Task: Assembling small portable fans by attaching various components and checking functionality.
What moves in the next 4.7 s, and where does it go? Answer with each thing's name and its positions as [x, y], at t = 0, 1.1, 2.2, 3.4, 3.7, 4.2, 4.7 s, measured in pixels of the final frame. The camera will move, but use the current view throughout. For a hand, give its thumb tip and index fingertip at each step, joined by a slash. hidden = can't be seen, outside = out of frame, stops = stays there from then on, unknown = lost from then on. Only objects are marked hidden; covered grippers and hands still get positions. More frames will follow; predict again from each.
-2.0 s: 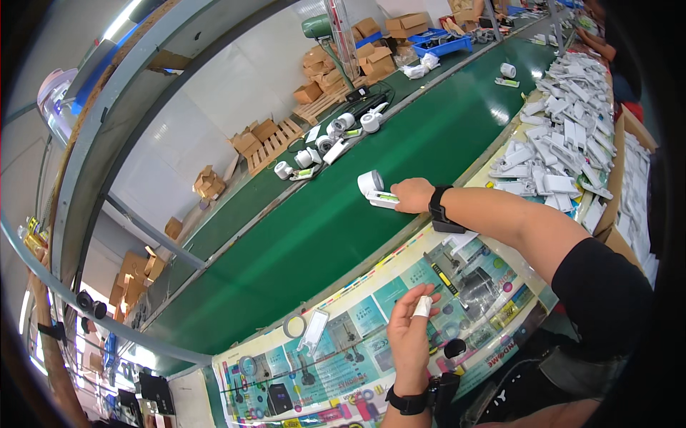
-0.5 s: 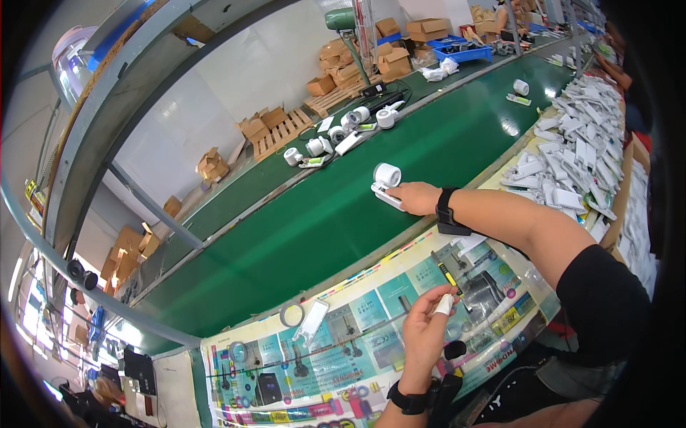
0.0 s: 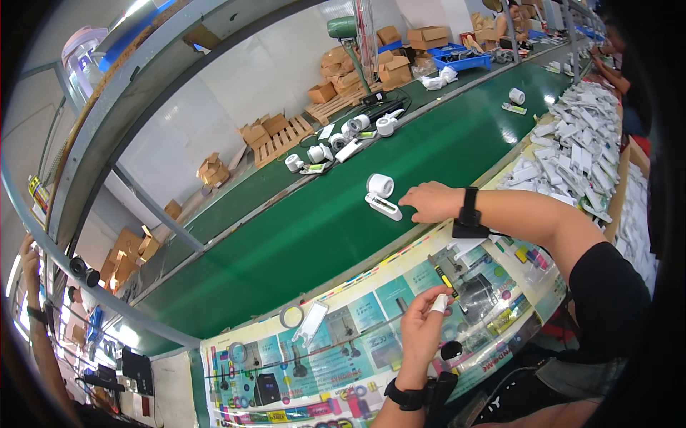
left hand: [442, 300]/[445, 288] [388, 304]/[391, 292] [405, 304]/[406, 301] [414, 306]/[414, 305] [416, 310]/[417, 309] [447, 355]/[450, 340] [433, 394]/[439, 383]
right hand: [418, 213]/[403, 202] [467, 253]/[460, 248] [460, 266]/[455, 261] [460, 268]/[457, 264] [462, 264]/[460, 259] [460, 256]/[455, 252] [456, 259]/[450, 257]

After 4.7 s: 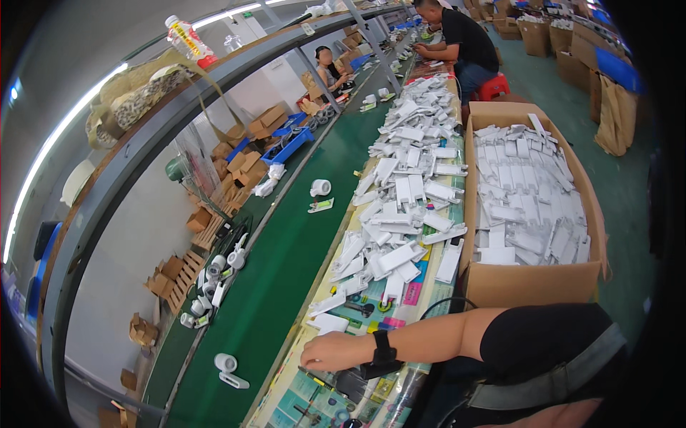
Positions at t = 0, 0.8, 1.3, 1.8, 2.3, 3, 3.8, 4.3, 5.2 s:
white handheld fan: [320, 196] [320, 196] [320, 196] [320, 196] [320, 196] [320, 196] [320, 196] [320, 196] [315, 222]
left hand: outside [390, 415]/[395, 410] [397, 401]/[403, 398] [397, 395]/[403, 394] outside outside [276, 381]/[271, 364] [255, 378]/[251, 367] [273, 366]/[271, 354]
right hand: [311, 367]/[309, 365] [336, 406]/[336, 411] [348, 405]/[342, 407] [342, 408]/[335, 410] [343, 367]/[340, 370] [319, 368]/[315, 370] [331, 373]/[331, 379] [337, 384]/[334, 391] [320, 242]/[327, 240]

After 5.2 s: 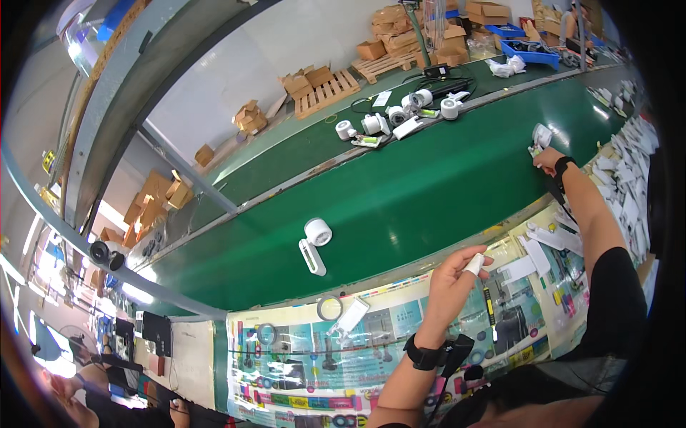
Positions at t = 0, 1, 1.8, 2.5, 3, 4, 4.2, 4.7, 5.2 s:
white handheld fan: [540, 142] [522, 326] [555, 302] [562, 320] [565, 324] [491, 264] [502, 289] [488, 304] [510, 319]
white plastic handle cover: [544, 238] [544, 238] [544, 238] [544, 238] [544, 238] [538, 264] [498, 284] [486, 279] [488, 310]
left hand: [477, 263]/[483, 247] [496, 274]/[517, 277] [530, 317]/[536, 307] [535, 332]/[533, 312] [537, 336]/[536, 320] [476, 260]/[475, 240] [474, 268]/[477, 243] [453, 286]/[452, 263] [455, 303]/[456, 272]
right hand: [535, 163]/[540, 167] [547, 311]/[568, 253] [580, 280]/[572, 278] [567, 328]/[554, 289] [567, 335]/[561, 293] [529, 282]/[536, 235] [509, 290]/[512, 264] [509, 291]/[505, 268] [490, 344]/[498, 324]

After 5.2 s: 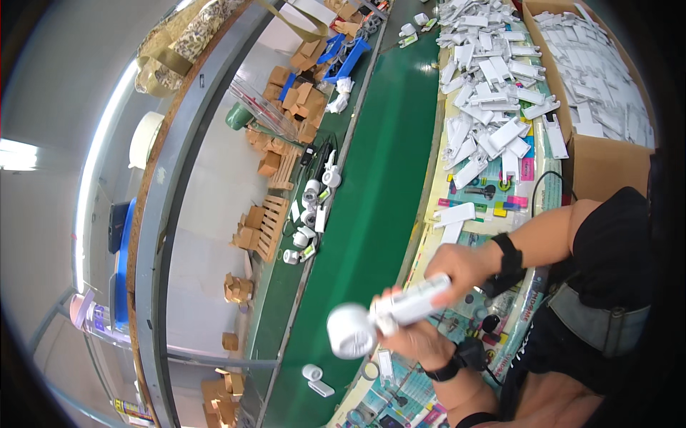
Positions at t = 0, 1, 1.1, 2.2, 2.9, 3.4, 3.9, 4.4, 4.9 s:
white handheld fan: [384, 315] [405, 282] [404, 283] [418, 259] [417, 266] [411, 269] [349, 284] [333, 301] [333, 301]
left hand: [379, 319]/[376, 299] [401, 284]/[402, 274] [398, 286]/[398, 278] [427, 272]/[388, 267] [425, 281]/[388, 270] [422, 283]/[414, 278] [356, 291]/[349, 294] [386, 282]/[358, 279] [468, 262]/[439, 245]
right hand: [440, 316]/[447, 295] [427, 250]/[442, 269] [429, 251]/[444, 269] [440, 275]/[424, 253] [448, 262]/[424, 245] [449, 260]/[429, 248] [447, 262]/[430, 250] [450, 261]/[435, 252] [438, 243]/[439, 251]

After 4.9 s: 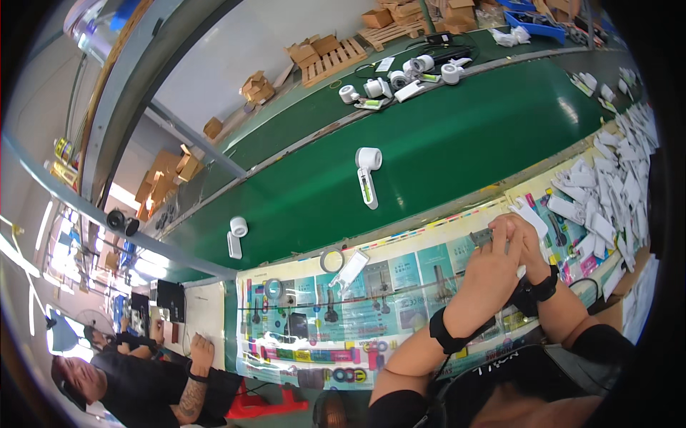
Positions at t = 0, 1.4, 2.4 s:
white plastic handle cover: [532, 218] [520, 199] [508, 219]
left hand: [512, 266]/[513, 227] [470, 255]/[470, 232] [470, 251]/[469, 235]
right hand: [507, 223]/[497, 228] [520, 218]/[523, 185] [504, 237]/[510, 206]

